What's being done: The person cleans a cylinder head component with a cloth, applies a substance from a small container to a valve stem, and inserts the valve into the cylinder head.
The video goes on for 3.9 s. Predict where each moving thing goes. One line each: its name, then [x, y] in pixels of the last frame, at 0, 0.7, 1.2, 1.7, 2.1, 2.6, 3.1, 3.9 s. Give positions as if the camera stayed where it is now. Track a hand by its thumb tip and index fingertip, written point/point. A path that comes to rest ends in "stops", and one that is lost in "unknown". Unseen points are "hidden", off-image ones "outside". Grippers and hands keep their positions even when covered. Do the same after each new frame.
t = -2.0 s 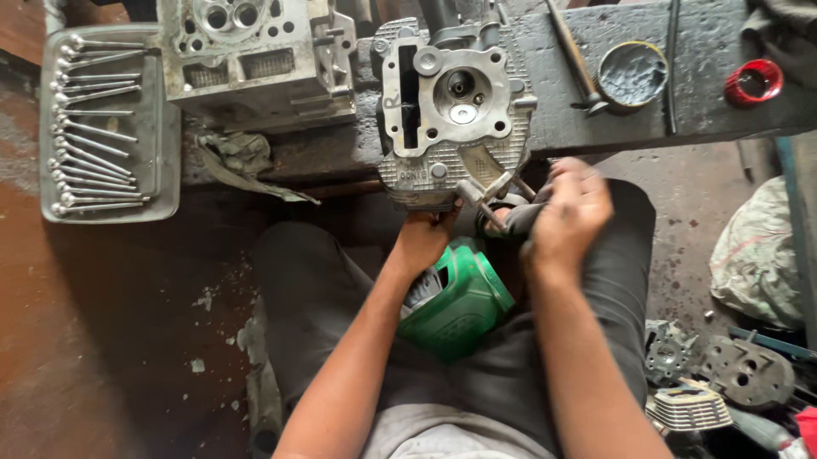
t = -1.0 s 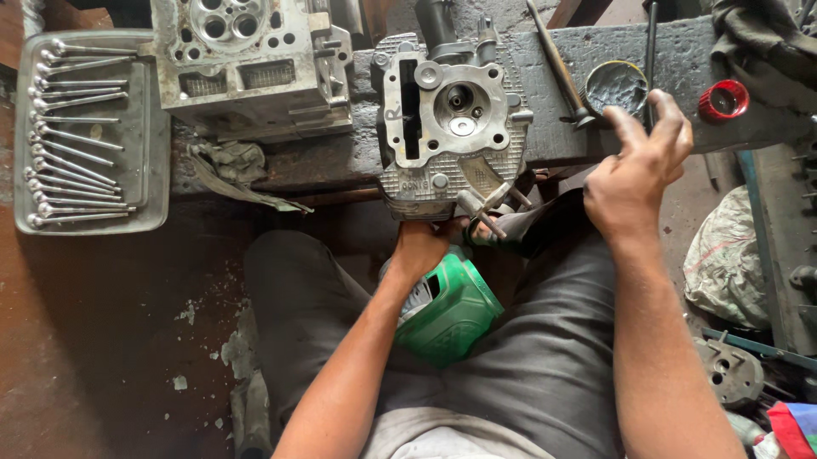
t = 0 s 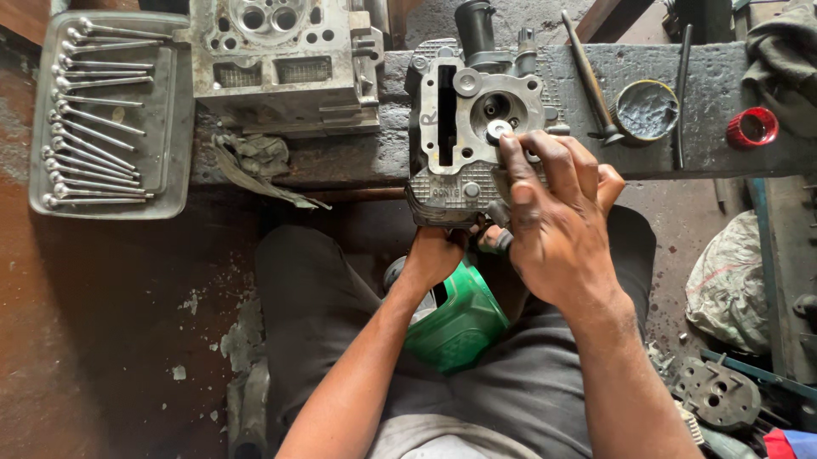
steel engine valve: [499, 130] [491, 131] [490, 133] [487, 131] [489, 136] [480, 137] [444, 139] [443, 138]
left hand: [462, 233]/[473, 217] [470, 225]/[473, 209] [469, 226]/[473, 210] [471, 228]/[468, 214] [471, 230]/[464, 214] [466, 249]/[463, 228] [446, 259]/[448, 241] [434, 237]/[443, 229]
right hand: [516, 188]/[506, 139] [530, 198]/[509, 143] [499, 165]/[518, 97] [268, 187]/[265, 145] [284, 167]/[280, 159] [503, 234]/[491, 238] [461, 200]/[452, 200] [454, 192]/[443, 193]

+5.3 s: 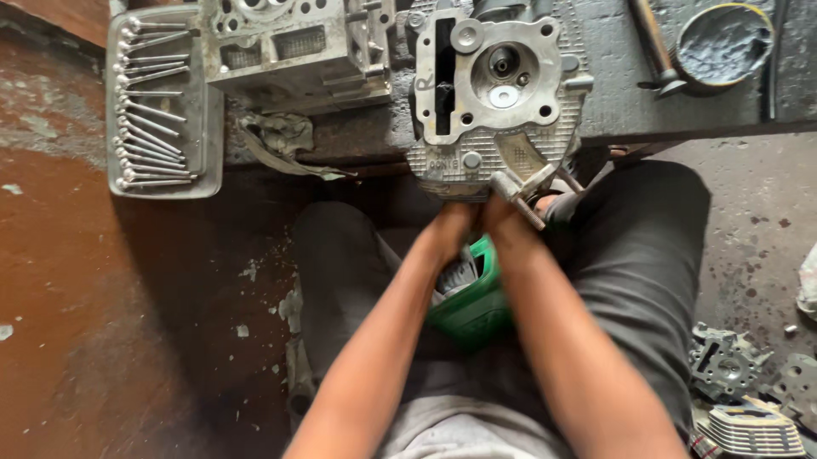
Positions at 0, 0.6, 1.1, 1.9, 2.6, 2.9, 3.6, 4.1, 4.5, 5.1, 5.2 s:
steel engine valve: [503, 97] [502, 94] [511, 102] [505, 88] [504, 84] [507, 92] [507, 88] [508, 90] [504, 94] [438, 247] [420, 300]
left hand: [480, 192]/[491, 207] [473, 189]/[487, 188] [481, 204]/[501, 190] [479, 201]/[491, 198] [485, 181]/[495, 179] [493, 209]/[508, 202] [485, 193]/[497, 189] [491, 199]/[500, 191] [490, 187]/[494, 181] [451, 213]/[402, 170] [487, 203]/[418, 146]
right hand: [501, 179]/[488, 180] [485, 201]/[473, 201] [522, 154]/[508, 155] [496, 186]/[483, 186] [486, 202]/[473, 201] [540, 140]/[523, 140] [493, 190]/[477, 191] [503, 183]/[486, 183] [496, 190]/[483, 190] [505, 217]/[508, 188] [495, 225]/[508, 186]

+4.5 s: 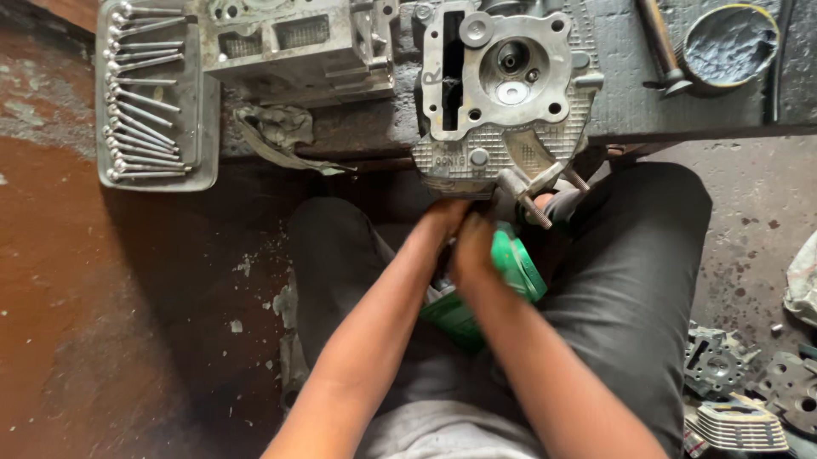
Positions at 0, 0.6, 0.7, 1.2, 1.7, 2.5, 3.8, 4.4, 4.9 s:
steel engine valve: [511, 93] [525, 145] [513, 172] [539, 178] [546, 129] [537, 101] [545, 108] [541, 134] [541, 134]
left hand: [481, 189]/[485, 184] [454, 211]/[404, 167] [493, 200]/[426, 142] [490, 209]/[459, 162] [505, 196]/[461, 146] [502, 192]/[461, 143] [488, 448]/outside outside unknown
right hand: [489, 192]/[475, 192] [500, 218]/[504, 189] [491, 225]/[504, 187] [542, 202]/[532, 211] [539, 198]/[531, 196] [536, 184]/[531, 186] [556, 199]/[543, 190] [516, 211]/[507, 208] [773, 246]/[744, 258]

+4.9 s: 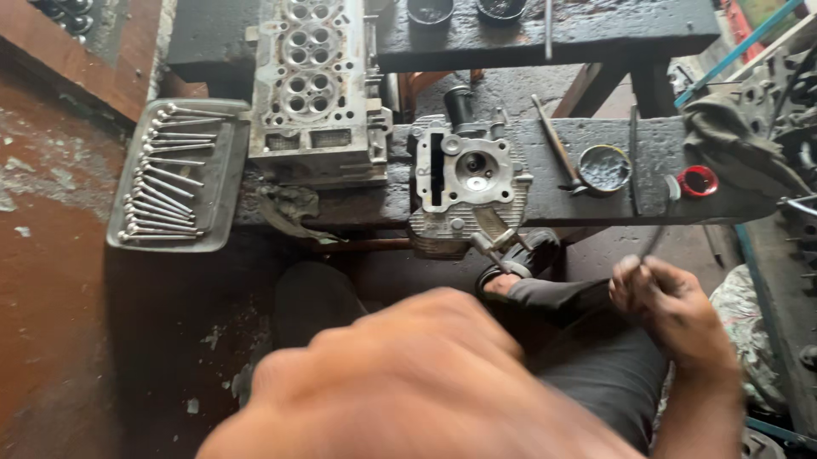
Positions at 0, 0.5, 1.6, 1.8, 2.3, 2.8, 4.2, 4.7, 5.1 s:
steel engine valve: [476, 184] [476, 184] [471, 168] [471, 167] hidden hidden hidden [536, 294] [547, 307]
dark olive cloth rag: [734, 143] [734, 143] [547, 154] [511, 157] [443, 158] [505, 31] [580, 357] [538, 355] [566, 365]
thin black rubber hose: [651, 245] [570, 218] hidden hidden hidden hidden [532, 172] stops
left hand: [499, 316]/[493, 273] [388, 260]/[401, 264] [404, 232]/[440, 217] [408, 235]/[443, 214] [411, 236]/[450, 213] [412, 231]/[441, 222] [457, 323]/[444, 301] [474, 269]/[482, 264] [535, 307]/[498, 291]
right hand: [617, 274]/[606, 284] [559, 212]/[566, 198] unknown

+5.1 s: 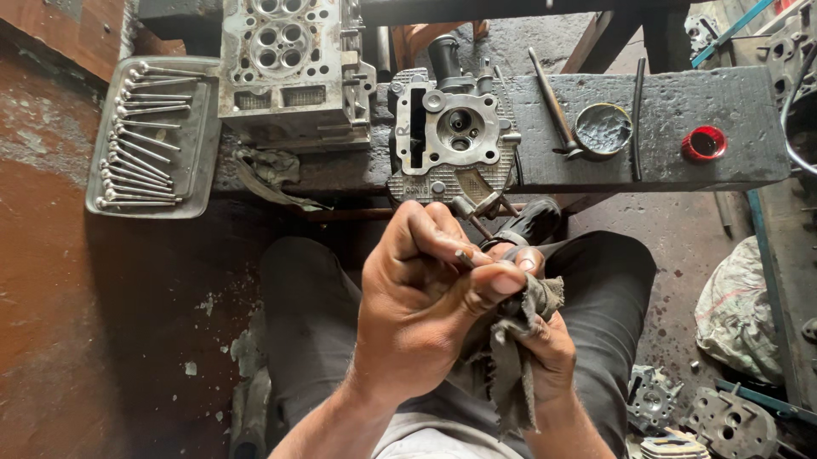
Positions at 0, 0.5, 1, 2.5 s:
steel engine valve: [488, 272] [514, 285] [527, 249] [508, 304]
dark olive cloth rag: [508, 338] [506, 377] [476, 308] [501, 384]
left hand: [501, 275]/[461, 258] [495, 271]/[503, 226] [410, 283]/[442, 267] [529, 290]/[494, 268]
right hand: [527, 323]/[519, 264] [560, 360]/[538, 303] [544, 342]/[549, 313] [517, 301]/[499, 298]

